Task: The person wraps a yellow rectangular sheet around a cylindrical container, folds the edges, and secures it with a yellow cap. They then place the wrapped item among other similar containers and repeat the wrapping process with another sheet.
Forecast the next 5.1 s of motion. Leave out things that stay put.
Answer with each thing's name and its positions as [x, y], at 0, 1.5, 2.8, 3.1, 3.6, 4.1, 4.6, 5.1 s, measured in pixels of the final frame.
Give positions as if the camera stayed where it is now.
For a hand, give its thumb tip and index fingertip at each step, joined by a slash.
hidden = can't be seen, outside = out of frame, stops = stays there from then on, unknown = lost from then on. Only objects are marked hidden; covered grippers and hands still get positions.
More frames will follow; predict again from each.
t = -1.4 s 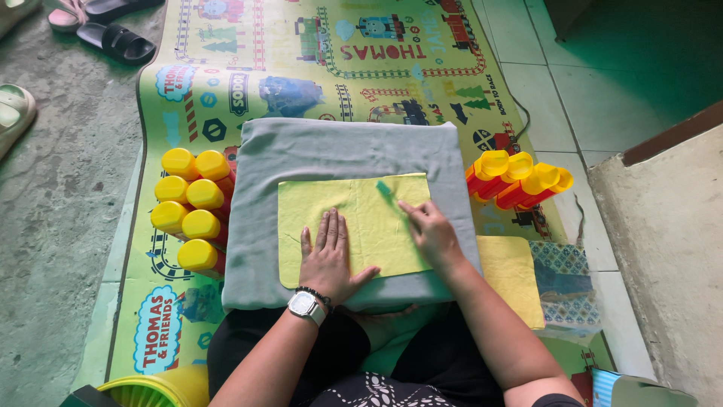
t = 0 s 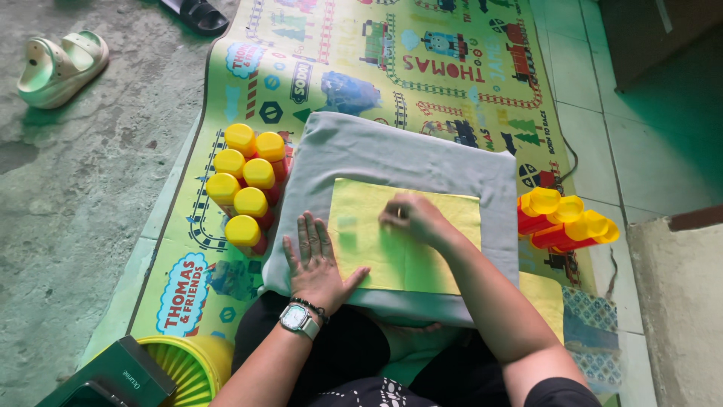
small green toothbrush: [369, 232] [359, 226] [487, 215] [407, 211] [480, 221] [421, 227] [389, 231] [477, 234]
left hand: [367, 268]/[320, 222] [369, 270]/[318, 220] [376, 217]/[358, 185] [367, 215]/[357, 184] [366, 216]/[358, 184] [365, 217]/[358, 184] [359, 221]/[366, 183] [362, 223]/[364, 182]
right hand: [380, 221]/[387, 221] [377, 224]/[380, 221] [492, 242]/[488, 221] [415, 247]/[406, 219] [481, 249]/[481, 225] [428, 258]/[419, 232] [403, 267]/[391, 242] [477, 268]/[476, 240]

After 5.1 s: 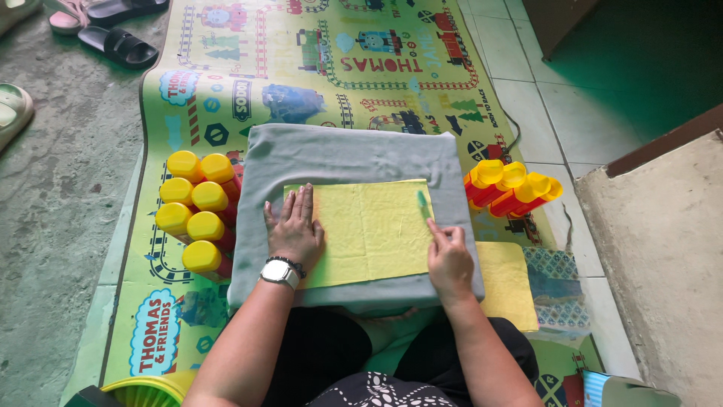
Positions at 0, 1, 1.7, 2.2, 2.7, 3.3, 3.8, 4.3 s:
small green toothbrush: [427, 215] [369, 243] [377, 247] [423, 246] [352, 274] [363, 265] [454, 263] [357, 265]
left hand: [317, 226]/[310, 186] [320, 243]/[310, 207] stops
right hand: [433, 247]/[427, 220] [387, 276]/[373, 252] [393, 282]/[380, 258] [434, 278]/[423, 252] [373, 305]/[359, 282] [379, 296]/[370, 275] [461, 295]/[458, 271] [375, 291]/[361, 273]

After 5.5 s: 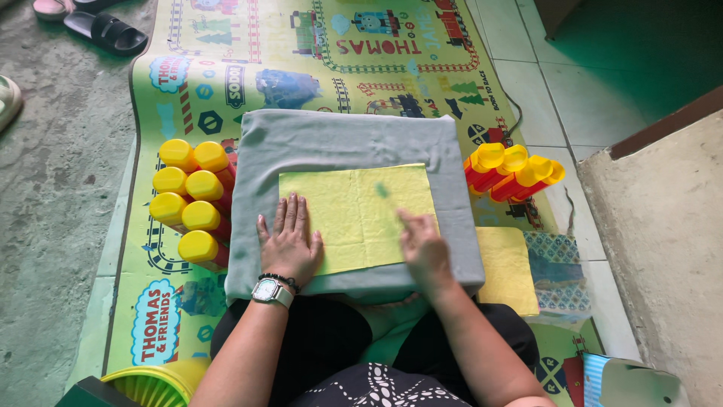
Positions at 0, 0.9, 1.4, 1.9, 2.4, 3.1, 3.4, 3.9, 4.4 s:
small green toothbrush: [392, 203] [334, 228] [409, 183] [355, 204] [357, 195] [428, 177] [330, 209] [427, 185] [382, 208]
left hand: [316, 233]/[303, 198] [318, 234]/[298, 194] [318, 235]/[295, 193] [318, 236]/[297, 196] [322, 209]/[312, 169] [324, 202]/[309, 171] [317, 204]/[307, 168] [322, 204]/[309, 168] [325, 225]/[306, 190]
right hand: [404, 235]/[394, 212] [363, 248]/[343, 235] [417, 213]/[408, 190] [373, 229]/[359, 211] [372, 222]/[359, 203] [433, 204]/[428, 182] [351, 236]/[336, 216] [431, 217]/[427, 192] [394, 236]/[382, 215]

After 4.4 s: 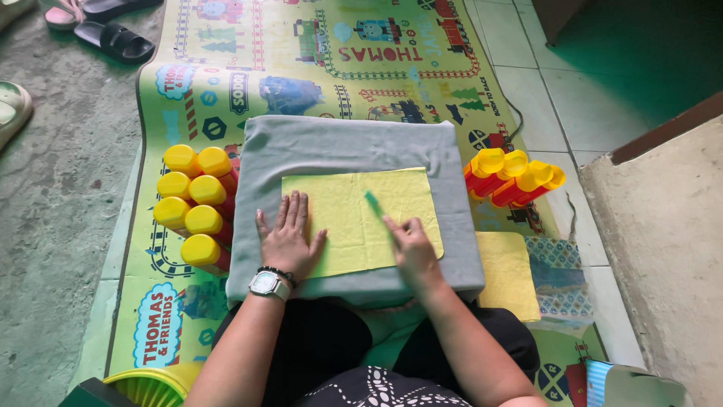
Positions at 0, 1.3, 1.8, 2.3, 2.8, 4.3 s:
small green toothbrush: [381, 213] [353, 224] [436, 206] [343, 236] [431, 206] [356, 231]
right hand: [393, 241]/[380, 220] [367, 257]/[355, 233] [443, 237]/[437, 213] [363, 265]/[347, 244] [438, 240]/[434, 214] [372, 258]/[357, 236]

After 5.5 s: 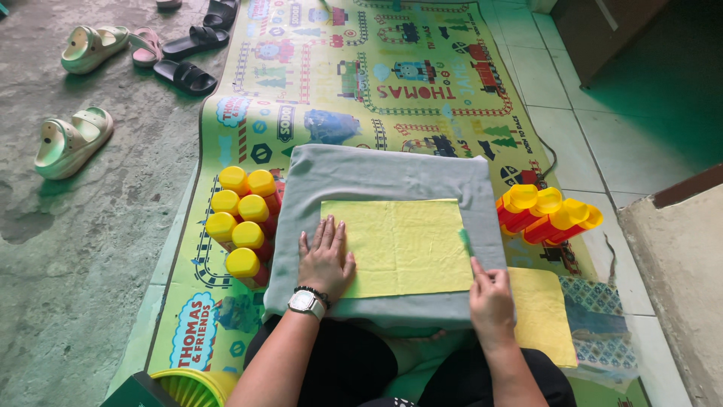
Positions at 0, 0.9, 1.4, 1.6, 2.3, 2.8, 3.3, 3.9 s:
small green toothbrush: [470, 251] [467, 255] [387, 285] [431, 273] [402, 290] [462, 269] [442, 294] [388, 282]
right hand: [478, 282]/[475, 259] [472, 285]/[472, 262] [406, 315]/[394, 290] [443, 306]/[438, 278] [420, 322]/[411, 295] [469, 305]/[467, 279] [455, 329]/[449, 298] [405, 314]/[396, 288]

